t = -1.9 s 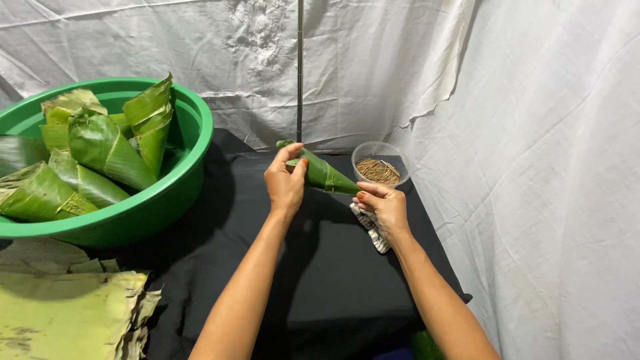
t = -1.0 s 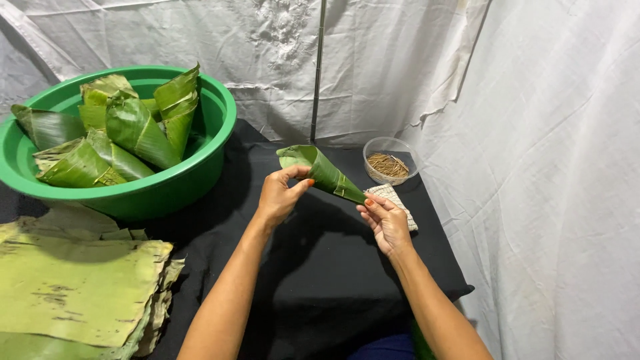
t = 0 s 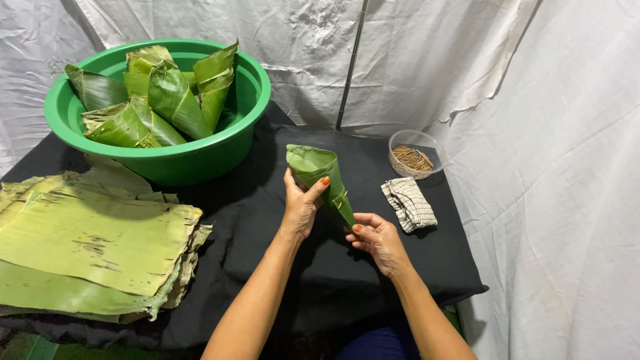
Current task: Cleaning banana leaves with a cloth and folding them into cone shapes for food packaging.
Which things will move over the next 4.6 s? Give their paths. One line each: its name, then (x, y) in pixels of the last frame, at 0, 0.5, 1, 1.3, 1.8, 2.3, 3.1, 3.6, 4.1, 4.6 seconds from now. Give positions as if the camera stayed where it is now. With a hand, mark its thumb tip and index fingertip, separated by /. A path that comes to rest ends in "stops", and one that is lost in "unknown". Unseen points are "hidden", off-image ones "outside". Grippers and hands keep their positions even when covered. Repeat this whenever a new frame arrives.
glossy green banana leaf cone: (322, 181) (335, 182) (349, 197) (352, 198) (352, 200) (351, 201) (354, 207) (357, 207) (356, 183) (367, 180)
left hand: (333, 179)/(294, 162) (336, 187)/(328, 163) (347, 210)/(346, 179) (338, 228)/(340, 192) (330, 219)/(336, 196) (323, 218)/(332, 198) (324, 230)/(335, 203) (316, 219)/(326, 201) (324, 217)/(327, 187) (322, 222)/(338, 202)
right hand: (355, 226)/(354, 216) (359, 214)/(356, 210) (366, 190)/(372, 187) (368, 190)/(379, 188) (372, 187)/(382, 182) (380, 183)/(387, 183) (379, 190)/(383, 181) (380, 189)/(382, 181) (382, 188)/(377, 180) (376, 190)/(380, 181)

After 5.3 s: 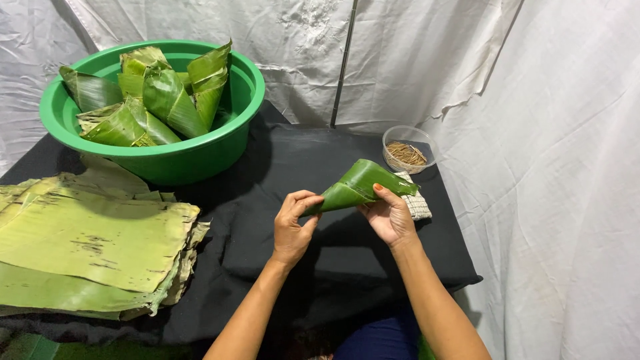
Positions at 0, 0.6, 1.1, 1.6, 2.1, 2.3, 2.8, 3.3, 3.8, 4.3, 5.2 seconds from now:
glossy green banana leaf cone: (358, 187) (344, 181) (329, 180) (283, 142) (200, 42) (156, 22) (141, 100) (131, 116) (125, 110) (102, 114) (86, 107)
banana leaf cone with ragged pale rim: (117, 128) (117, 128) (117, 128) (117, 128) (117, 128) (117, 128) (140, 137) (126, 139) (101, 127) (65, 122) (61, 98)
wide green banana leaf cone: (173, 102) (173, 102) (173, 102) (173, 102) (173, 102) (173, 102) (173, 102) (173, 102) (173, 102) (173, 102) (183, 121)
left hand: (322, 214)/(324, 196) (319, 208)/(312, 188) (296, 224)/(284, 189) (256, 203)/(245, 163) (187, 120)/(154, 67) (170, 107)/(131, 55) (110, 107)/(110, 87) (116, 123)/(130, 99) (91, 96)/(115, 83) (54, 52)/(67, 56) (67, 106)/(58, 72)
right hand: (379, 183)/(376, 180) (383, 182)/(377, 172) (361, 172)/(351, 161) (312, 130)/(307, 107) (222, 13)/(210, 7) outside (134, 69)/(167, 75) (130, 96)/(156, 99) (128, 91)/(148, 99) (103, 117)/(109, 116) (178, 111)/(136, 62)

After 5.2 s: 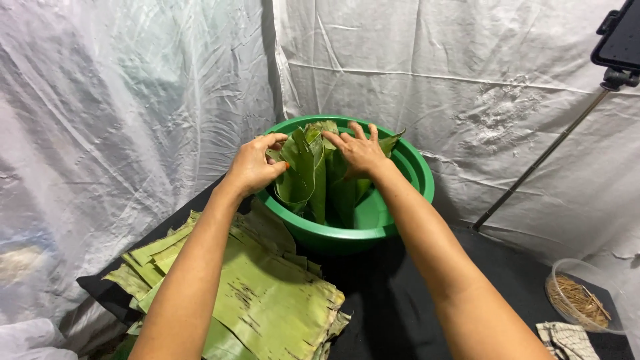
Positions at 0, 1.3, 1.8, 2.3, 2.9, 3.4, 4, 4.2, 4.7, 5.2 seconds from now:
banana leaf cone with ragged pale rim: (280, 160) (268, 153) (268, 153) (266, 156) (273, 161) stops
dark green banana leaf cone: hidden (317, 198) (315, 152) (313, 154) (323, 157) stops
wide green banana leaf cone: (345, 185) (351, 150) stops
flat banana leaf with dark streaks: (250, 298) (250, 298) (250, 298) (250, 298) (250, 298) (250, 298) (250, 298) (250, 298) (256, 305) (281, 323)
left hand: (283, 168)/(286, 140) (271, 174)/(274, 170) (273, 172)/(270, 167) (274, 173)/(267, 159) (265, 184)/(254, 164) (259, 202)/(251, 179) (212, 269)/(207, 256) (208, 277)/(185, 265) (211, 286)/(170, 262) (225, 294)/(180, 262)
right hand: (345, 178)/(328, 133) (324, 173)/(306, 162) (320, 151)/(309, 154) (319, 161)/(309, 151) (345, 194)/(340, 175) (370, 261)/(401, 228) (318, 316)/(323, 279) (321, 325)/(328, 281) (324, 333)/(349, 278) (364, 311)/(366, 294)

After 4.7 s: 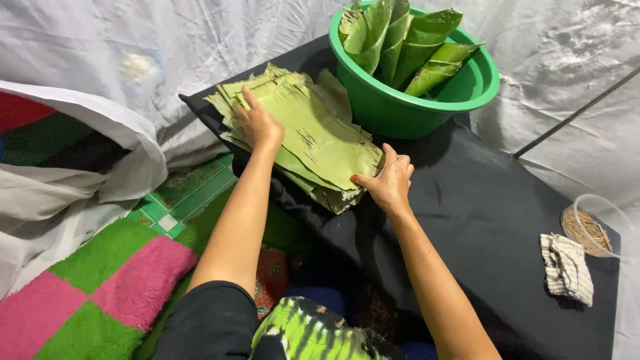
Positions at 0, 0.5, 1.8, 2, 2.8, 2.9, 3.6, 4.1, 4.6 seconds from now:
flat banana leaf with dark streaks: (308, 135) (329, 146) (491, 244) (497, 242) (500, 236) (503, 235) (494, 231) (499, 236) (491, 229)
white checked cloth: (567, 268) (567, 268) (567, 268) (567, 268) (599, 257) (601, 241) (538, 242) (466, 191) (525, 235)
left hand: (268, 122)/(241, 88) (283, 123)/(252, 86) (427, 206)/(437, 199) (419, 201)/(437, 192) (426, 207)/(437, 199) (427, 209)/(438, 200) (425, 210)/(434, 202) stops
right hand: (354, 180)/(385, 146) (395, 166)/(400, 155) (562, 256)/(568, 251) (580, 261)/(580, 255) (613, 282)/(624, 256) (611, 266)/(622, 236) (517, 258)/(515, 239) (464, 210)/(455, 196) (521, 255)/(512, 240)

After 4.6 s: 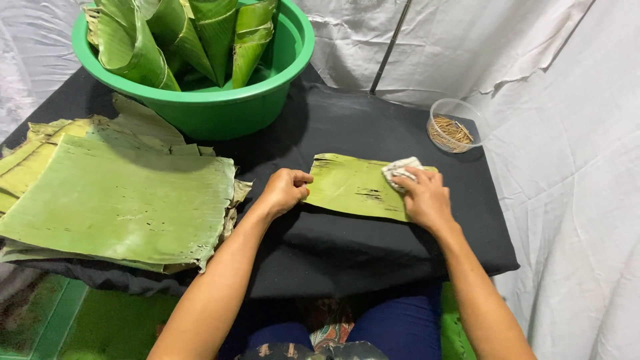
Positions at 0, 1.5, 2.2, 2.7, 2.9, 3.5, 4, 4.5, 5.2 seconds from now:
flat banana leaf with dark streaks: (370, 188) (378, 187) (379, 188) (379, 189) (381, 190) (380, 188) (377, 189) (380, 192) (395, 171)
white checked cloth: (402, 173) (384, 166) (388, 192) (388, 171) (348, 190) (391, 166) (430, 171) (492, 188) (492, 188)
left hand: (306, 196)/(313, 182) (305, 196)/(314, 182) (304, 198)/(314, 183) (305, 197)/(315, 182) (305, 198)/(314, 183) (306, 197)/(315, 182) (307, 197)/(315, 182) (307, 187)/(306, 169) (305, 166)/(316, 151)
right hand: (408, 193)/(395, 183) (384, 191)/(372, 177) (388, 220)/(369, 208) (387, 203)/(368, 186) (354, 217)/(333, 210) (397, 189)/(380, 183) (420, 192)/(412, 183) (454, 193)/(450, 187) (456, 174)/(466, 155)

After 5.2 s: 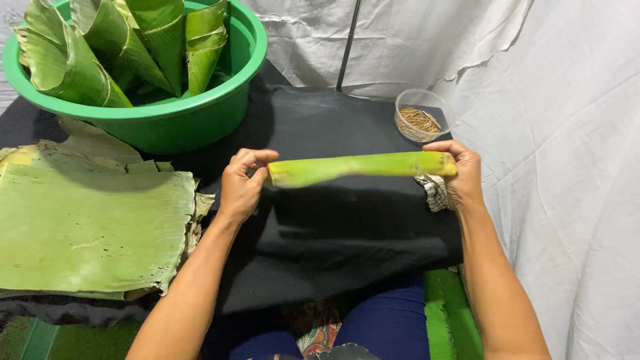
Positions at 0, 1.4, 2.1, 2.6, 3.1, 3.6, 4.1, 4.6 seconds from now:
flat banana leaf with dark streaks: (360, 167) (351, 195) (348, 195) stops
white checked cloth: (433, 191) (295, 166) (317, 181) (316, 200) (356, 174) (320, 163) (383, 165) (356, 190)
left hand: (269, 172)/(278, 155) (283, 190)/(284, 168) (281, 188)/(282, 167) (280, 194)/(283, 165) stops
right hand: (420, 163)/(429, 144) (321, 184)/(303, 173) (354, 194)/(332, 191) (351, 213)/(329, 215) (391, 191)/(370, 187) (344, 177)/(327, 177) (405, 182)/(385, 179) (380, 207)/(358, 204)

